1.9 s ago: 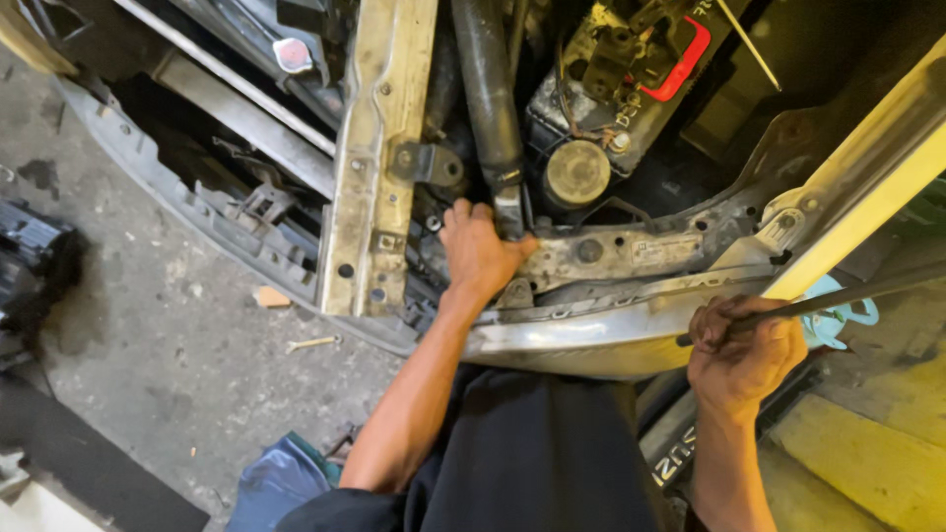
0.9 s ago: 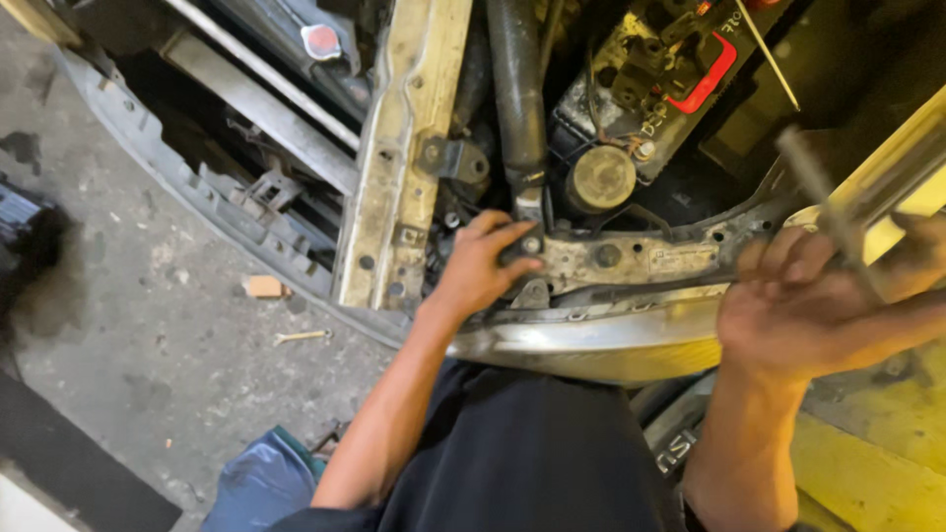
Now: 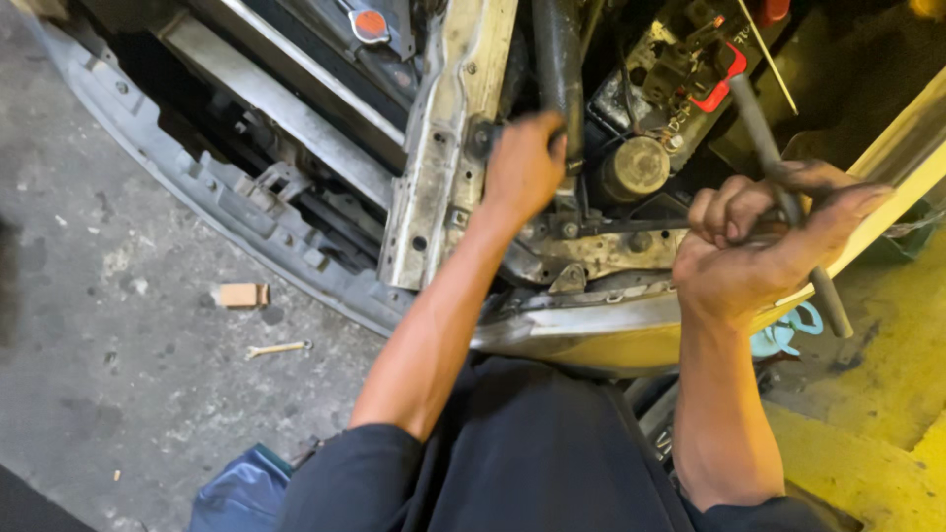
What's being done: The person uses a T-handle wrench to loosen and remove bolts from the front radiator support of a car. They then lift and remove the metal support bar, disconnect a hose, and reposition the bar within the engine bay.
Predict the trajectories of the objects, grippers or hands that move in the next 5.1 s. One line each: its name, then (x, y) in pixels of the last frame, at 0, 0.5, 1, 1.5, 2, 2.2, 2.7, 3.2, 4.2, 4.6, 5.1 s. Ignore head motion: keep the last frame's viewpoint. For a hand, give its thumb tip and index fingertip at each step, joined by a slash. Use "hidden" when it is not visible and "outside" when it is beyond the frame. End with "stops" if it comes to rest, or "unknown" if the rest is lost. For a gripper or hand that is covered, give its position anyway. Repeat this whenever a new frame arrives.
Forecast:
metal T-handle wrench: (761, 214) (730, 201) (706, 134) (679, 137) (699, 138) (710, 151) (860, 180) (679, 230) (661, 233) stops
long screwdriver with black and blue handle: (742, 9) (742, 9) (742, 9) (742, 9) (742, 9) (742, 9) (742, 9) (748, 10) (555, 22) (404, 183) (448, 216)
left hand: (559, 142)/(560, 122) (603, 40)/(610, 35) outside/(625, 11) (701, 10)/(694, 19) (713, 23)/(701, 14) (730, 26)/(719, 9) (661, 1)/outside (738, 11)/outside (509, 47)/(503, 4) (347, 219)/(341, 187) (391, 237)/(382, 215)
right hand: (875, 210)/(780, 186) (820, 181)/(736, 175) (711, 111)/(689, 112) (643, 190)/(712, 104) (721, 219)/(718, 175) (707, 223)/(736, 173) (846, 173)/(840, 157) (690, 212)/(698, 206) (675, 233)/(680, 228) (490, 245)/(485, 232) (519, 186)/(513, 187)

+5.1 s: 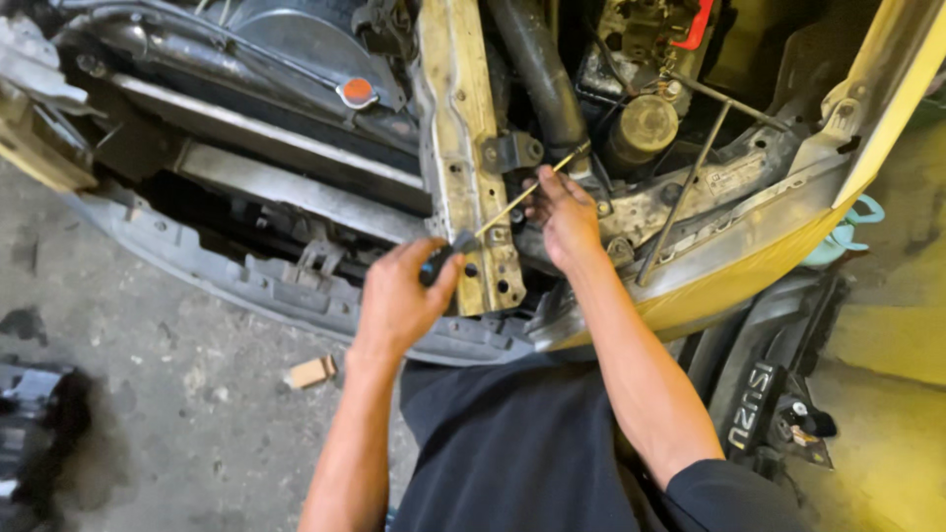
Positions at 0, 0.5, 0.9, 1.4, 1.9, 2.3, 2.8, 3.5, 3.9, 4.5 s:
long screwdriver with black and blue handle: (492, 223) (498, 218) (495, 220) (490, 220) (482, 220) (496, 227) (485, 230) (485, 230) (539, 198) (676, 221)
left hand: (458, 260)/(442, 243) (457, 255)/(444, 245) (454, 254)/(442, 246) (457, 269)/(442, 242) (430, 236)/(409, 228) (427, 243)/(443, 276) (434, 277)/(410, 258) (413, 278)/(411, 273) (466, 295)/(436, 258) (494, 178)/(476, 161)
right hand: (547, 172)/(541, 175) (548, 176)/(542, 176) (547, 176)/(541, 177) (552, 169)/(548, 172) (530, 184)/(525, 181) (520, 197)/(517, 200) (477, 225)/(490, 200) (465, 218)/(500, 207) (520, 187)/(541, 179) (651, 219)/(681, 214)

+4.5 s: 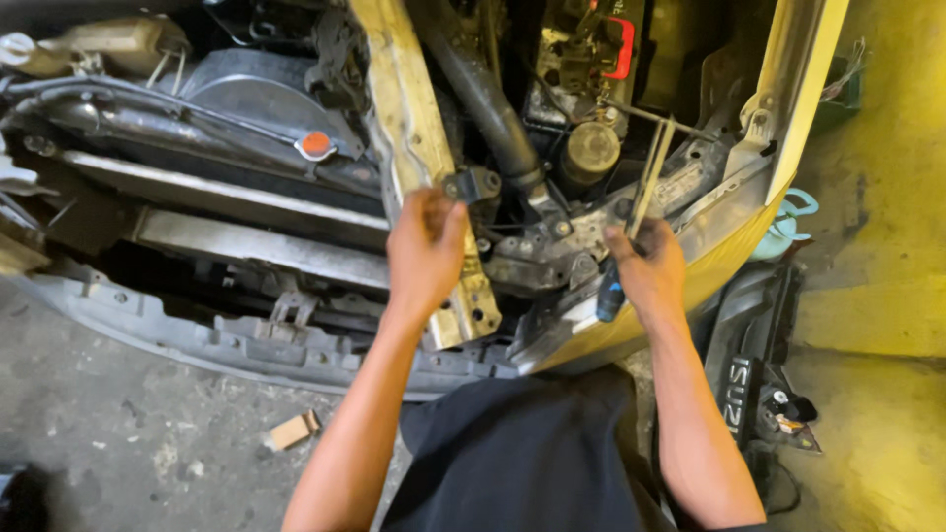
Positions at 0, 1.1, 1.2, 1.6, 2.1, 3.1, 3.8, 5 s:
thick black hose: (479, 92) (474, 81) (475, 79) (469, 70) (471, 67) (464, 60) (457, 44) (478, 90)
left hand: (460, 208)/(441, 193) (506, 87)/(494, 100) (501, 85)/(489, 100) (504, 82)/(482, 99) (498, 78)/(478, 100) (503, 88)/(479, 102) (502, 83)/(473, 105) (507, 112)/(498, 107)
right hand: (610, 230)/(637, 222) (565, 138)/(574, 120) (524, 140)/(537, 120) (509, 149)/(518, 123) (474, 144)/(507, 102) (479, 125)/(500, 103) (480, 105)/(501, 85) (549, 115)/(555, 98)

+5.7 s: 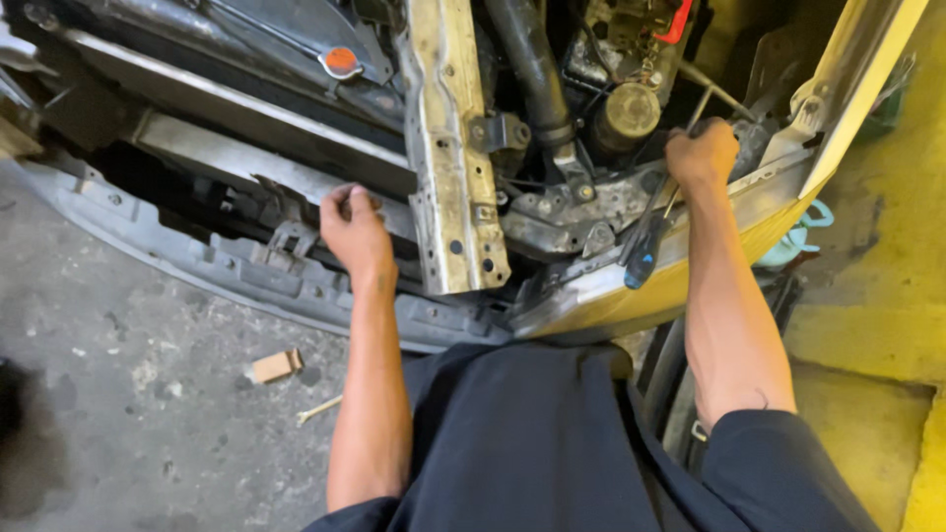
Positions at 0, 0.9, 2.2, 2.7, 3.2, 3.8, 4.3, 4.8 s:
metal T-handle wrench: (683, 145) (699, 70) (727, 67) (731, 76) (733, 103) (735, 131) (697, 84) (732, 84)
left hand: (356, 188)/(356, 188) (555, 19)/(546, 18) unknown
right hand: (675, 124)/(700, 126) (708, 81)/(660, 91) (781, 28)/(730, 68) (763, 31)/(722, 76) (725, 23)/(731, 35) (736, 34)/(765, 79) (758, 45)/(782, 44) (729, 94)/(729, 154)

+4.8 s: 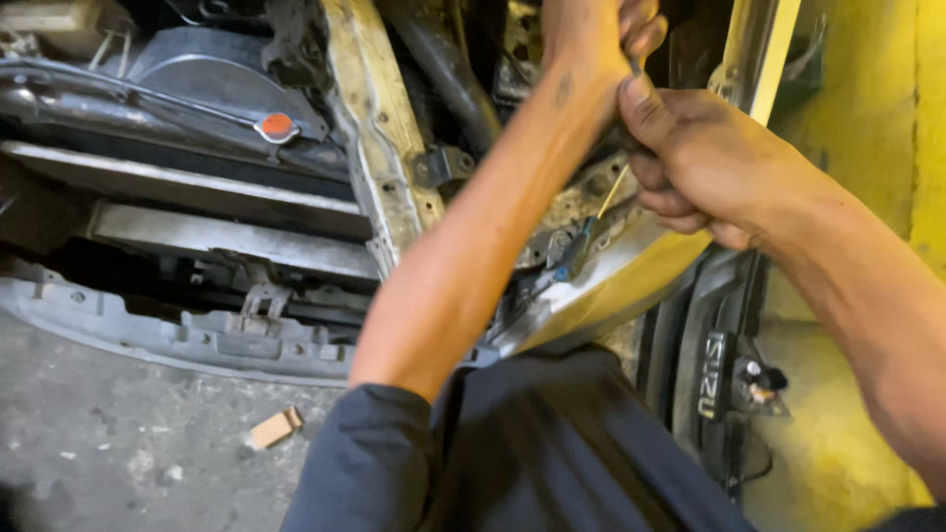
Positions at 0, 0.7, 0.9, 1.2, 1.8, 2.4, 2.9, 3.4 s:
metal T-handle wrench: (628, 89) (678, 84) (653, 80) (640, 114) (652, 110) (612, 117) (639, 92) (649, 70)
right hand: (629, 96)/(643, 149) outside/(678, 5) outside/(577, 15) (496, 34)/(542, 47) (535, 117)/(568, 137) (547, 200)/(567, 230) outside (480, 59)/(509, 71)

